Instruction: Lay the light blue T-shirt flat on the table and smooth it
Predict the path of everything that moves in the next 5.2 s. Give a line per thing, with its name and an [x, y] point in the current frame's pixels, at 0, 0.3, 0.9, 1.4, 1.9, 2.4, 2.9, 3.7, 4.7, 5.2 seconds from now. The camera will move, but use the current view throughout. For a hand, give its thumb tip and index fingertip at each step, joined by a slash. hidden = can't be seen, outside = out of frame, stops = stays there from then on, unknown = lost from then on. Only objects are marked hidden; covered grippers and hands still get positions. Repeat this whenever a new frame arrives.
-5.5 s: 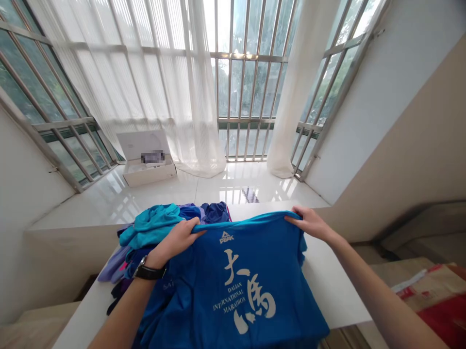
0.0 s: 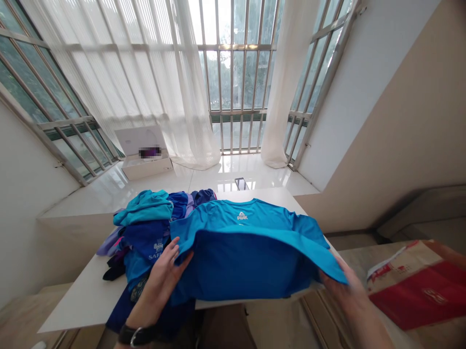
light blue marathon T-shirt: [251, 254] [245, 251] [245, 247] [247, 255] [253, 246] [255, 245] [254, 251] [248, 249] [256, 241] [256, 241]
left hand: [177, 247]/[175, 237] [192, 248]/[190, 238] [201, 216]/[204, 217] [225, 238]/[226, 238] [241, 215]/[237, 204] [243, 217]/[240, 208] [246, 248]/[247, 230] [247, 249]/[246, 232] [247, 242]/[245, 228] [250, 245]/[245, 230]
right hand: [324, 251]/[316, 249] [312, 253]/[310, 247] [278, 219]/[273, 220] [293, 252]/[289, 249] [268, 224]/[275, 213] [302, 216]/[307, 215] [310, 220]/[312, 222] [262, 231]/[260, 226] [237, 188]/[244, 183] [238, 190]/[239, 186]

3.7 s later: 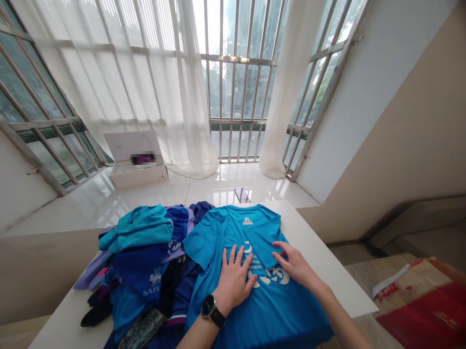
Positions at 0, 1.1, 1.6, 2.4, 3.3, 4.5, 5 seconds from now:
light blue marathon T-shirt: [255, 271] [259, 258] [259, 258] [259, 258] [259, 258] [258, 274] [256, 273]
smartphone: [242, 196] [242, 195] [235, 199] [235, 202] [238, 201] stops
left hand: [257, 275]/[254, 253] [257, 266]/[252, 248] [260, 269]/[252, 249] [255, 263]/[253, 251] [255, 267]/[252, 245] [259, 218]/[259, 222] [258, 220]/[258, 219]
right hand: [272, 252]/[268, 246] [237, 199]/[244, 194] [239, 201]/[239, 196] [241, 207]/[235, 198] [276, 230]/[267, 222] [279, 215]/[284, 216] [310, 277]/[312, 271]

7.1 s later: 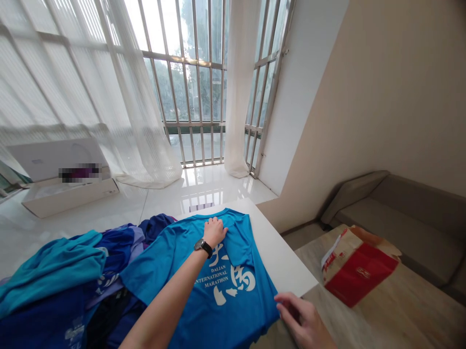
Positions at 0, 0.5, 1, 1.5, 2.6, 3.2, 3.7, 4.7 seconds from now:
light blue marathon T-shirt: [222, 276] [221, 275] [221, 276] [221, 276] [219, 271] [215, 269] [212, 272] [216, 271]
left hand: [226, 228]/[223, 226] [224, 227]/[223, 223] [215, 222]/[221, 225] [212, 235]/[212, 226] [151, 275]/[155, 263] [152, 262]/[154, 253] [153, 251]/[162, 240] [181, 231]/[187, 214]
right hand: [276, 308]/[272, 307] [245, 215]/[241, 216] [243, 213]/[245, 212] [229, 227]/[230, 221] [229, 245]/[231, 241] [225, 248]/[225, 248] [164, 285]/[161, 271] [202, 233]/[203, 237]

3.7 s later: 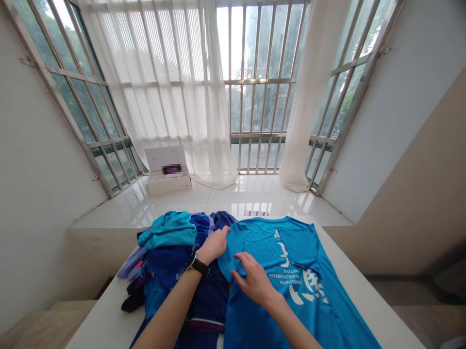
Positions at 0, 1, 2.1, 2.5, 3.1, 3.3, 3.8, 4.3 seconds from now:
light blue marathon T-shirt: [280, 278] [285, 279] [287, 280] [292, 279] stops
left hand: [225, 238]/[231, 232] [248, 229]/[252, 215] [248, 238]/[251, 230] [253, 230]/[253, 230] [255, 227]/[252, 227] [252, 224]/[250, 226] [274, 240]/[272, 235] [281, 250]/[277, 234]
right hand: [235, 271]/[232, 258] [267, 237]/[266, 241] [276, 241]/[280, 237] [284, 239]/[283, 236] [282, 241]/[280, 238] [282, 239]/[279, 235] [296, 237]/[293, 234] [286, 250]/[293, 237]

